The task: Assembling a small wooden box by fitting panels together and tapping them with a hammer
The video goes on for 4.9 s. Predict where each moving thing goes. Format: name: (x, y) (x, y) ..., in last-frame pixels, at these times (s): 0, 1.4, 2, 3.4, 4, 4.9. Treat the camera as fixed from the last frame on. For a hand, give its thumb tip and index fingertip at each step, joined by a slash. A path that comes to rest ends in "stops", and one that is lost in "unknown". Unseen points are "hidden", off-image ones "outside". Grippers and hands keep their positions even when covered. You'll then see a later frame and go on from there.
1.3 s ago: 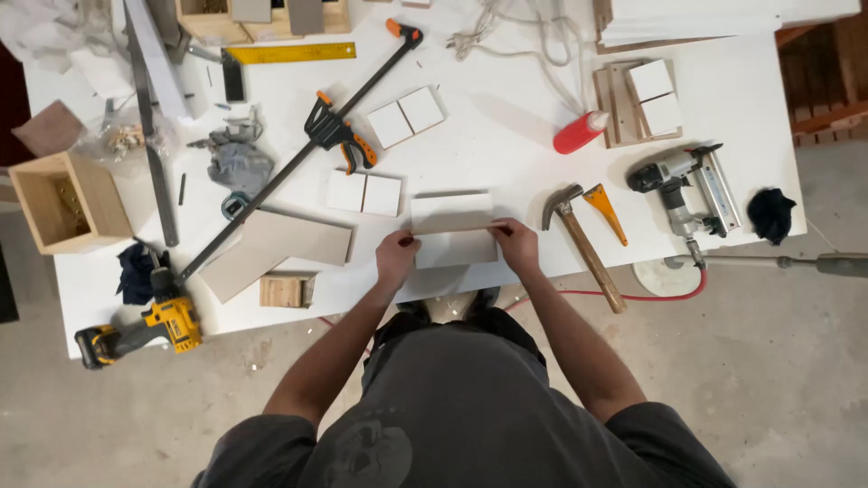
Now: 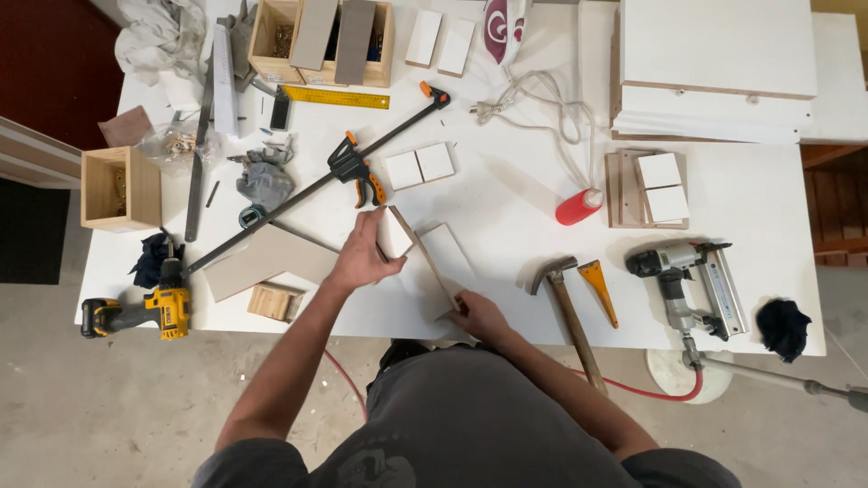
small white grooved end block: (393, 233) (490, 266) (486, 261) (474, 262) (472, 257) (473, 266)
white grooved side panel: (445, 264) (445, 264) (445, 264) (428, 254) stops
left hand: (401, 263)/(384, 209) (437, 274)/(440, 277) stops
right hand: (448, 315)/(457, 300) (483, 271)/(496, 261) (480, 270)/(487, 268) (476, 233)/(472, 262) (472, 226)/(466, 255) (480, 232)/(473, 257)

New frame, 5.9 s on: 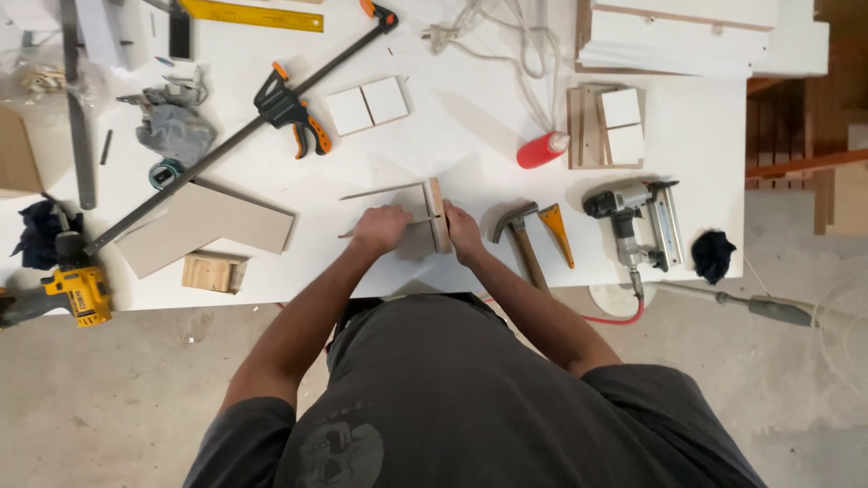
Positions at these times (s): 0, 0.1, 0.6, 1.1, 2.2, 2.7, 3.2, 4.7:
small white grooved end block: (437, 216) (437, 219) (432, 199) (418, 219) (420, 228) (421, 228) (427, 231) (427, 237)
left hand: (399, 227)/(401, 228) (398, 228)/(401, 231) (418, 216)/(420, 206) (404, 256)/(421, 182) (404, 255)/(421, 205) (409, 257)/(422, 206) (415, 262)/(421, 208) (419, 268)/(425, 213)
right hand: (441, 197)/(439, 208) (441, 194)/(438, 207) (424, 204)/(452, 181) (409, 258)/(429, 194) (423, 261)/(432, 209) (421, 257)/(433, 210) (425, 265)/(436, 209) (424, 276)/(432, 213)

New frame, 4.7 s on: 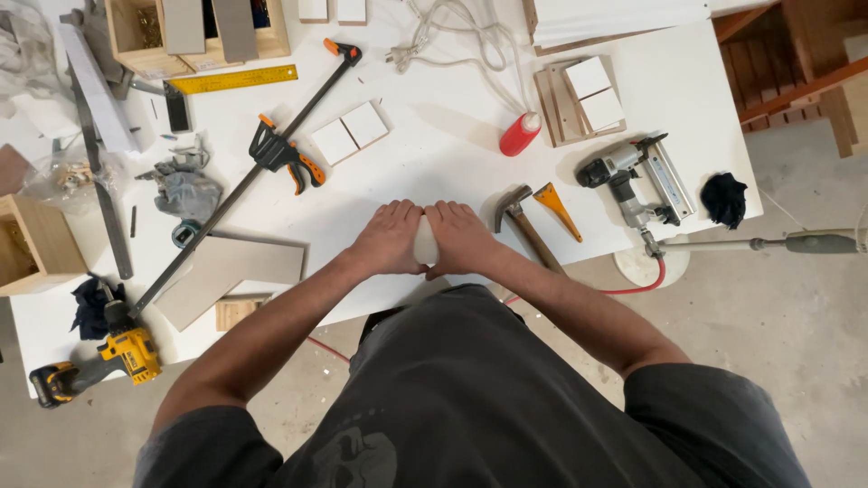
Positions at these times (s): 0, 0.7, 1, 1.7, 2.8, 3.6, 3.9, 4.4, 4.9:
claw hammer with wooden handle: (526, 229) (526, 229) (526, 227) (525, 223) (466, 246) (471, 234) (474, 237) (466, 257) (462, 265)
right hand: (431, 277)/(427, 217) (436, 268)/(427, 221) (436, 268)/(429, 220) (528, 238)/(542, 234) (471, 267)/(482, 263) (477, 258)/(490, 260) (478, 258)/(493, 262) (471, 278)/(487, 279) (469, 287)/(483, 284)

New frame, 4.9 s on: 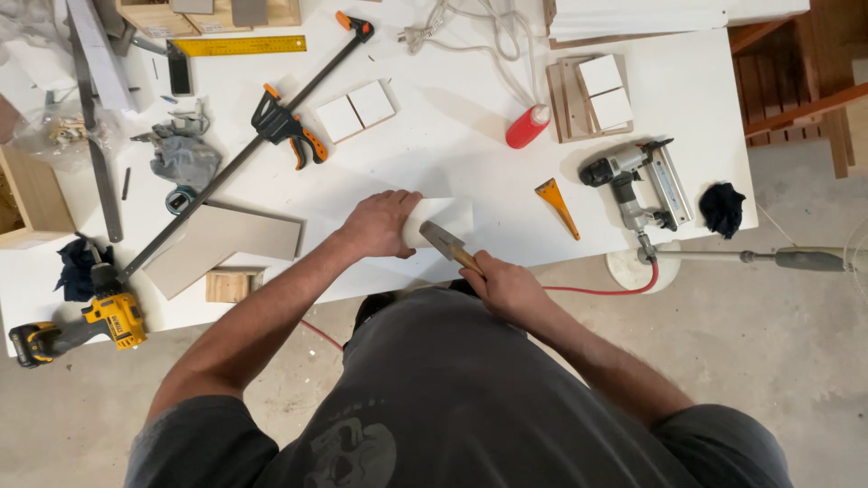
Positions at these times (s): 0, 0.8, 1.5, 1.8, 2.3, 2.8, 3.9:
claw hammer with wooden handle: (458, 252) (464, 221) (501, 198) (521, 203) (526, 212) hidden (503, 193)
small white grooved end block: (429, 221) (429, 224) (434, 222) (441, 222) (400, 214) (382, 186) (415, 161)
thin brown hardboard panel: hidden hidden hidden hidden (467, 217) (462, 236) hidden
left hand: (410, 256)/(418, 201) (410, 254)/(420, 198) (412, 256)/(421, 201) (433, 251)/(427, 200) (406, 259)/(390, 181) (391, 248)/(389, 163) (411, 198)/(397, 139)
right hand: (464, 275)/(478, 272) (465, 248)/(482, 252) (490, 225)/(504, 235) (512, 227)/(528, 221) (505, 218)/(515, 213) (513, 222)/(508, 193) (487, 202)/(501, 207)

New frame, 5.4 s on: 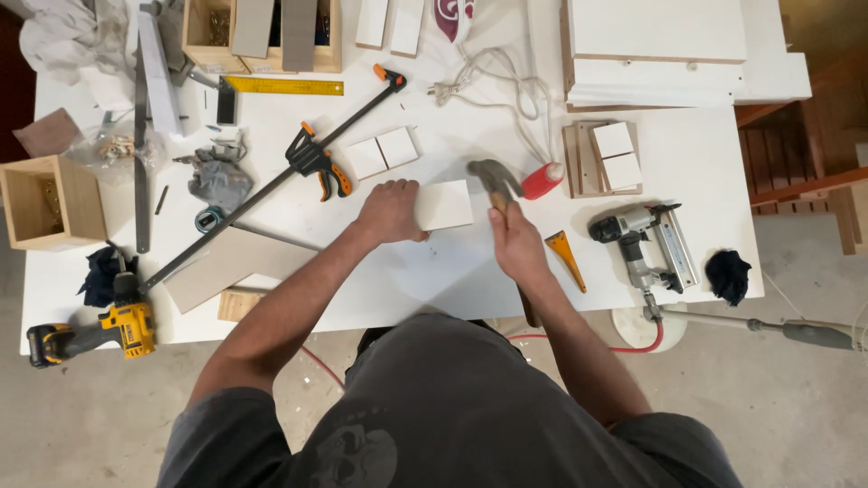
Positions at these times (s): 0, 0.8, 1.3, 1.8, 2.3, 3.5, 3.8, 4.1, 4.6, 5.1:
claw hammer with wooden handle: (503, 210) (547, 273) stops
small white grooved end block: (437, 206) (326, 220) (354, 236) (415, 277) (422, 229) (432, 201) (445, 186) (445, 212) (428, 216) (425, 214)
white grooved side panel: hidden (398, 197) (429, 212) (483, 250) (499, 231) (516, 240) (499, 233) hidden hidden hidden
thin brown hardboard panel: hidden (400, 229) (424, 253) (475, 279) hidden hidden hidden hidden hidden hidden
left hand: (426, 239)/(415, 190) (348, 239)/(340, 198) (363, 267)/(360, 215) (408, 308)/(436, 230) (439, 254)/(399, 172) (452, 269)/(423, 161) (444, 255)/(422, 166) (414, 251)/(433, 190) (399, 249)/(405, 184) (403, 248)/(398, 191)
right hand: (490, 212)/(500, 223) (453, 264)/(472, 228) (423, 280)/(422, 282) (499, 260)/(496, 240) (510, 267)/(505, 266) (554, 254)/(578, 242) (524, 255)/(536, 245) (468, 253)/(505, 194) (450, 249)/(446, 192) (447, 243)/(443, 190)

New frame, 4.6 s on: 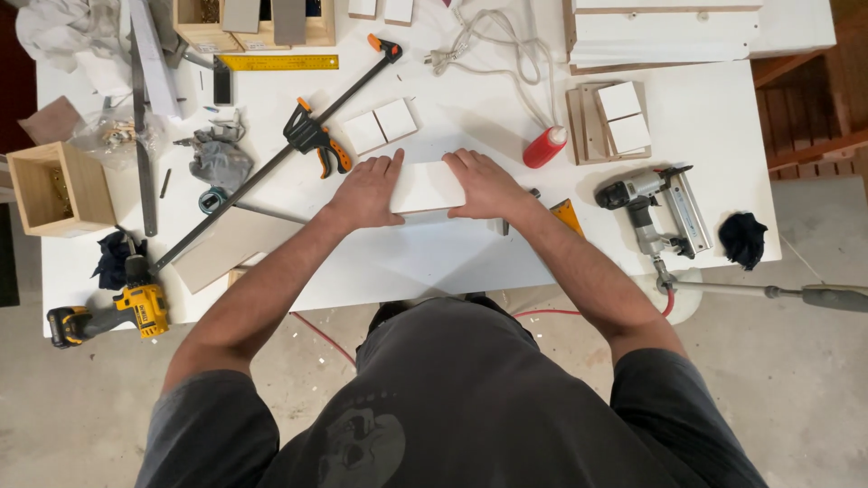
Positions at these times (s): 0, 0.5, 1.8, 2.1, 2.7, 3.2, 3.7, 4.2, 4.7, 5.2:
claw hammer with wooden handle: (513, 224) (513, 224) (536, 210) (497, 232) (471, 226) (486, 215) (489, 203) (474, 218) (475, 218) (488, 210)
small white grooved end block: (426, 187) (423, 186) (459, 238) stops
left hand: (398, 222)/(402, 155) (403, 221)/(395, 164) (424, 213)/(434, 200) (424, 205)/(434, 200) (425, 207)/(428, 211) (425, 207)/(439, 199) (424, 215)/(436, 205) stops
right hand: (450, 220)/(444, 162) (446, 214)/(440, 160) (535, 246)/(547, 240) (491, 282)/(506, 287) (474, 278)/(489, 284) (485, 269)/(501, 275) (482, 265)/(498, 270) (475, 275)/(488, 278) (473, 278)/(490, 281) (481, 270)/(496, 274)

